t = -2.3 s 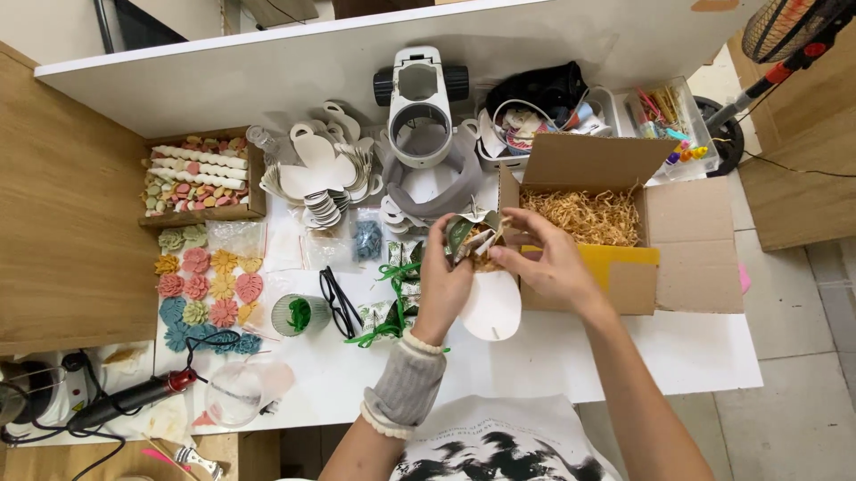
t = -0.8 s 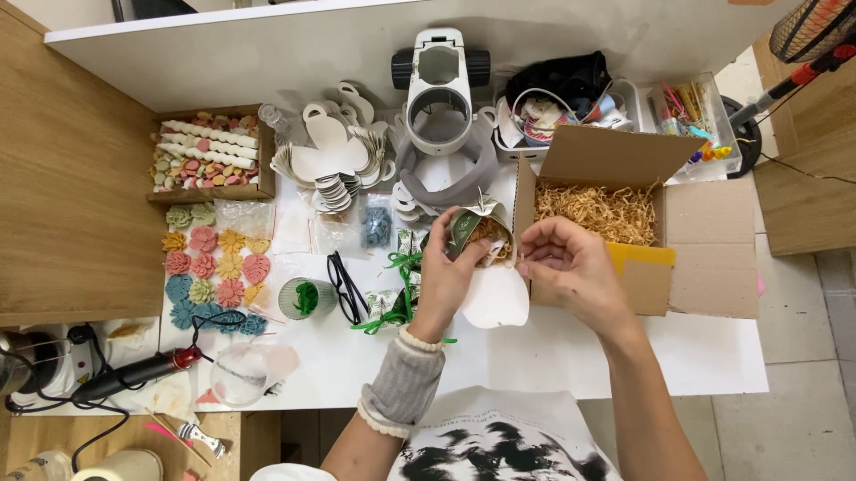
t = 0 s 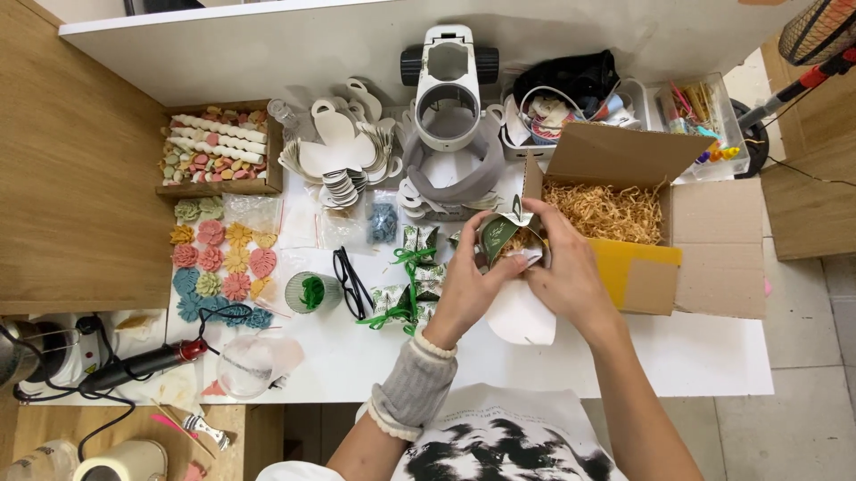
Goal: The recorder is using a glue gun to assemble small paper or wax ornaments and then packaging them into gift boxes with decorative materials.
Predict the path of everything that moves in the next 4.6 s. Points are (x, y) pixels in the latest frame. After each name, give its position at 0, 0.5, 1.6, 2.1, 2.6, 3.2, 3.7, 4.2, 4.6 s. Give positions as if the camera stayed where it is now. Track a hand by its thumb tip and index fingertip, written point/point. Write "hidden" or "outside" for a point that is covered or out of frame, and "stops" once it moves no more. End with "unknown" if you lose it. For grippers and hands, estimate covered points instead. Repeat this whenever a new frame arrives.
green and white leaf-print gift box: (512, 249) (506, 265) (457, 253) (452, 256) (410, 294) (310, 383) (281, 445) (280, 430) (296, 426)
left hand: (519, 257)/(493, 216) (476, 238)/(498, 227) (450, 274)/(432, 229) (454, 270)/(459, 247) (387, 285)/(401, 261) (289, 391)/(290, 367) (257, 463)/(257, 434) (260, 443)/(259, 414) (272, 440)/(276, 411)
right hand: (529, 263)/(526, 203) (523, 289)/(512, 214) (488, 268)/(495, 226) (466, 280)/(466, 263) (420, 314)/(410, 298) (366, 288)/(363, 283) (319, 265)/(324, 258) (319, 276)/(322, 263) (283, 250)/(287, 250)

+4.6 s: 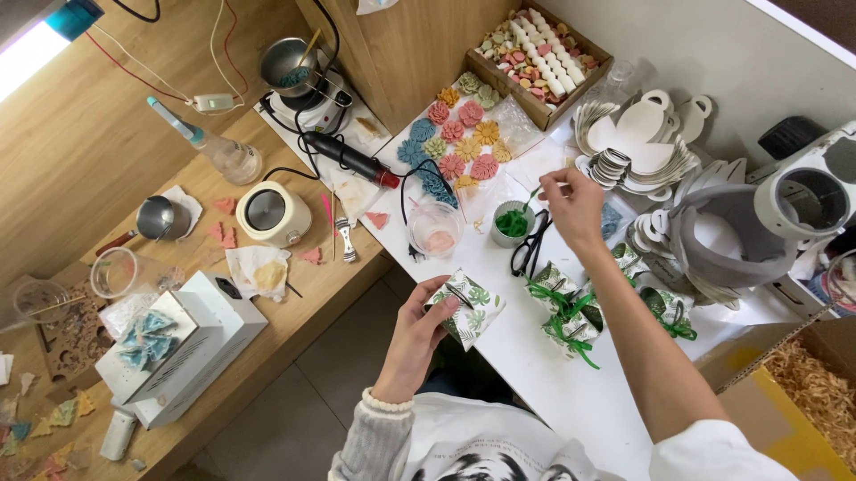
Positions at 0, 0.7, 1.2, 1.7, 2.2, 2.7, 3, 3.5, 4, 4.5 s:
green and white leaf-print gift box: (467, 306) (560, 294) (646, 308) (634, 302) (603, 306) (614, 305) (609, 329) (598, 321) (592, 325) (590, 321)
green ribbon: (530, 200) (596, 284) (673, 319) (642, 297) (615, 312) (622, 299) (610, 311) (607, 318) stops
left hand: (452, 299)/(456, 281) (556, 273)/(550, 265) (654, 295)/(638, 277) (646, 311)/(648, 299) (603, 283)/(602, 277) (597, 257)/(598, 268) (590, 267)/(584, 274) (584, 320)/(596, 320) (587, 323)/(595, 331) (603, 308)/(599, 319)
right hand: (546, 179)/(544, 181) (604, 297)/(605, 280) (660, 319)/(662, 308) (650, 305)/(646, 305) (621, 343)/(631, 330) (643, 331)/(634, 348) (637, 316)/(626, 342) (621, 317)/(609, 335) (623, 326)/(607, 328) (607, 330)/(601, 340)

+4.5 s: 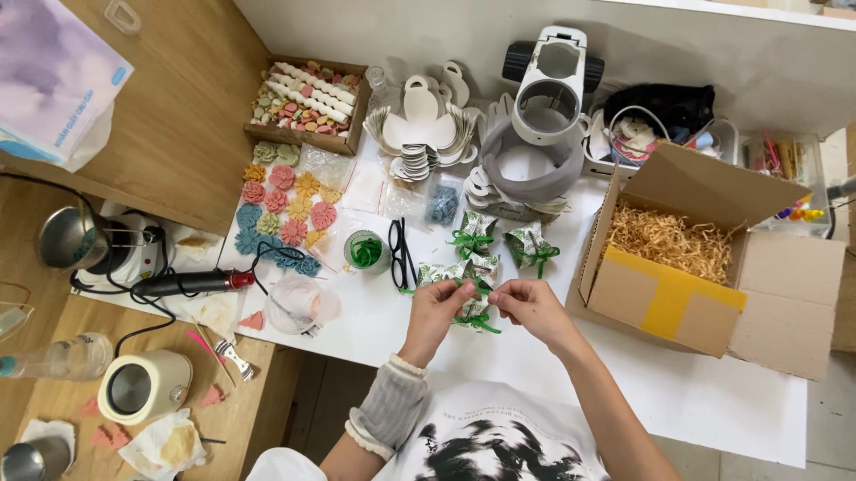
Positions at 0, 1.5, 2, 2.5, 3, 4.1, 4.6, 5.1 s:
green and white leaf-print gift box: (472, 299) (455, 280) (453, 278) (469, 269) (469, 282) (463, 298) stops
green ribbon: (481, 287) (459, 290) (455, 286) (469, 269) (479, 296) (470, 316) stops
small teal-handled scissors: hidden hidden hidden (845, 196) (574, 328) (504, 350) (501, 346) (498, 329)
left hand: (470, 284)/(476, 293) (460, 288)/(455, 290) (462, 291)/(458, 294) (474, 279)/(462, 270) (480, 295)/(488, 286) (471, 328)/(482, 303) (474, 338)/(486, 311) (469, 329)/(477, 299)
right hand: (490, 297)/(492, 307) (815, 178)/(817, 178) (799, 185)/(812, 179) (800, 216)/(815, 215) (572, 337)/(575, 316) (513, 354)/(514, 357) (508, 348)/(512, 351) (500, 335)/(489, 340)

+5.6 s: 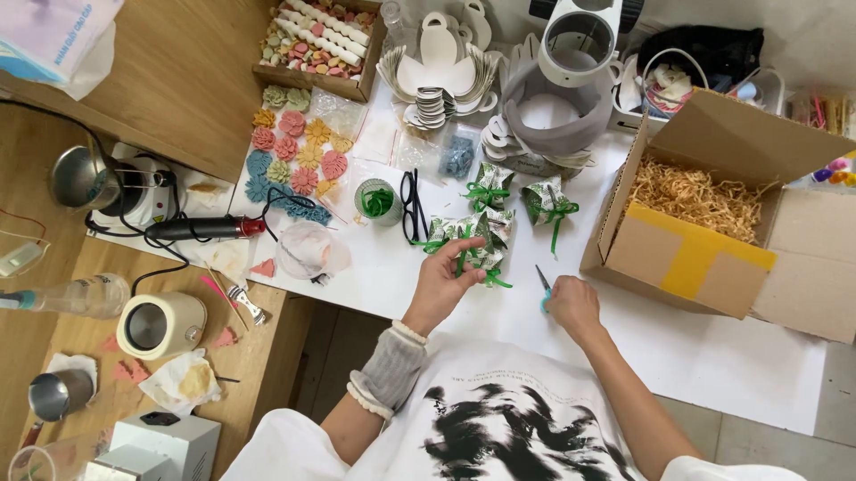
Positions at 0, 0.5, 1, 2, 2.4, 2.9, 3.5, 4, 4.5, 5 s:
green and white leaf-print gift box: (484, 249) (478, 243) (480, 239) (482, 239) (485, 243) (480, 241) (476, 235) (470, 237) (471, 243) (478, 244)
green ribbon: (468, 259) (463, 256) (465, 255) (489, 269) (492, 270) (479, 275) (478, 257) (478, 254) (467, 266) (476, 247)
left hand: (484, 276)/(485, 243) (471, 262)/(474, 238) (463, 272)/(471, 266) (460, 267)/(451, 259) (466, 266)/(452, 251) (469, 264)/(468, 269) (470, 252)/(481, 270) (431, 254)/(438, 257) (443, 271)/(429, 246) (462, 248)/(462, 245)
right hand: (549, 305)/(556, 300) (480, 303)/(483, 301) (484, 322)/(464, 318) (505, 261)/(506, 269) (514, 263)/(512, 270) (489, 274)/(483, 279) (486, 262)/(484, 253) (522, 265)/(522, 259) (487, 272)/(493, 244) (495, 227)/(497, 237)

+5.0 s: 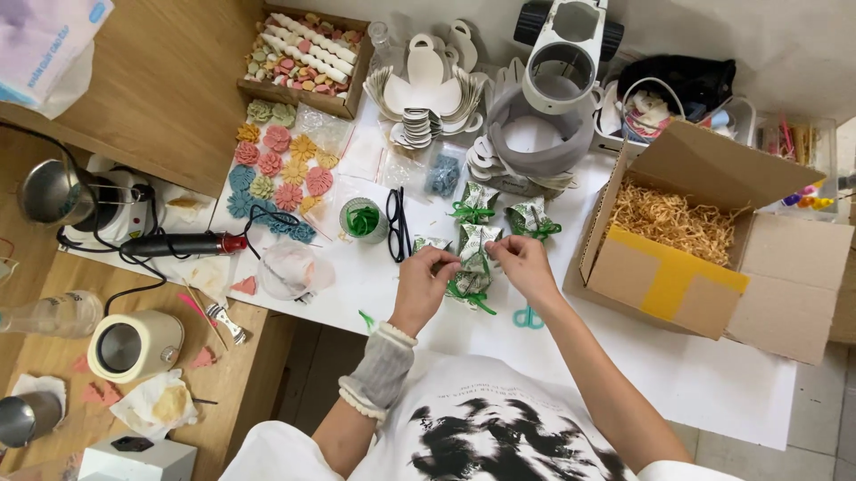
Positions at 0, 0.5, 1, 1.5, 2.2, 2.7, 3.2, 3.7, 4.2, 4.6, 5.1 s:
green and white leaf-print gift box: (472, 262) (483, 266) (483, 273) (485, 277) (482, 279) (481, 283) (485, 287) (482, 287) (480, 284) (479, 286) (493, 264)
green ribbon: (471, 265) (486, 265) (488, 261) (500, 269) (497, 274) (485, 266) (488, 271) (483, 269) (482, 272) (491, 264) (501, 259)
left hand: (457, 266)/(457, 263) (476, 278)/(475, 267) (478, 265)/(470, 256) (489, 279)/(486, 280) (470, 251)/(474, 259) (474, 273)/(465, 273) (485, 277)/(485, 272) (484, 280)/(485, 272) (481, 278)/(479, 278) (487, 261)/(486, 263) (487, 265)/(488, 260)
right hand: (489, 244)/(491, 255) (494, 250)/(503, 248) (500, 269)/(498, 252) (505, 262)/(498, 252) (502, 277)/(503, 280) (496, 276)/(498, 280) (495, 277)/(496, 275) (491, 273)/(485, 263) (488, 274)/(489, 270) (498, 261)/(504, 259) (501, 275)/(508, 244)

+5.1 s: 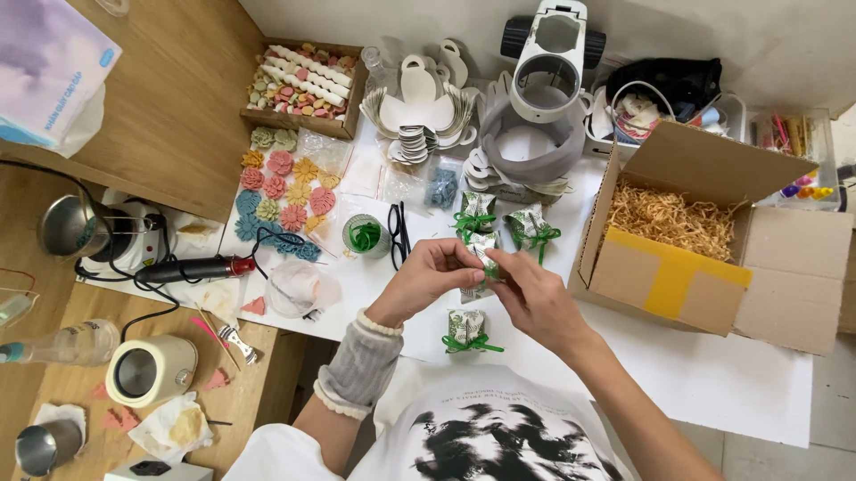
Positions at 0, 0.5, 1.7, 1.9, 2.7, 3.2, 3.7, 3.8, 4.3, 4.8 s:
green and white leaf-print gift box: (481, 274) (493, 271) (487, 299) (492, 348) (490, 378) (490, 340) (478, 322) (478, 314) (478, 313) (487, 332)
green ribbon: (490, 269) (507, 269) (495, 270) (510, 316) (490, 352) (492, 316) (488, 287) (491, 282) (486, 280) (491, 295)
left hand: (476, 274)/(477, 270) (491, 282)/(493, 270) (477, 278)/(471, 282) (490, 326)/(484, 329) (463, 373)/(464, 369) (473, 311)/(480, 302) (474, 284)/(472, 293) (481, 282)/(475, 290) (475, 275)/(472, 283) (482, 288)/(480, 290)
right hand: (490, 284)/(494, 253) (508, 274)/(502, 263) (514, 275)/(504, 285) (514, 327)/(496, 320) (518, 345)/(512, 360) (518, 306)/(516, 310) (488, 311)/(496, 307) (474, 321)/(492, 304) (497, 304)/(505, 302) (506, 299)/(499, 268)

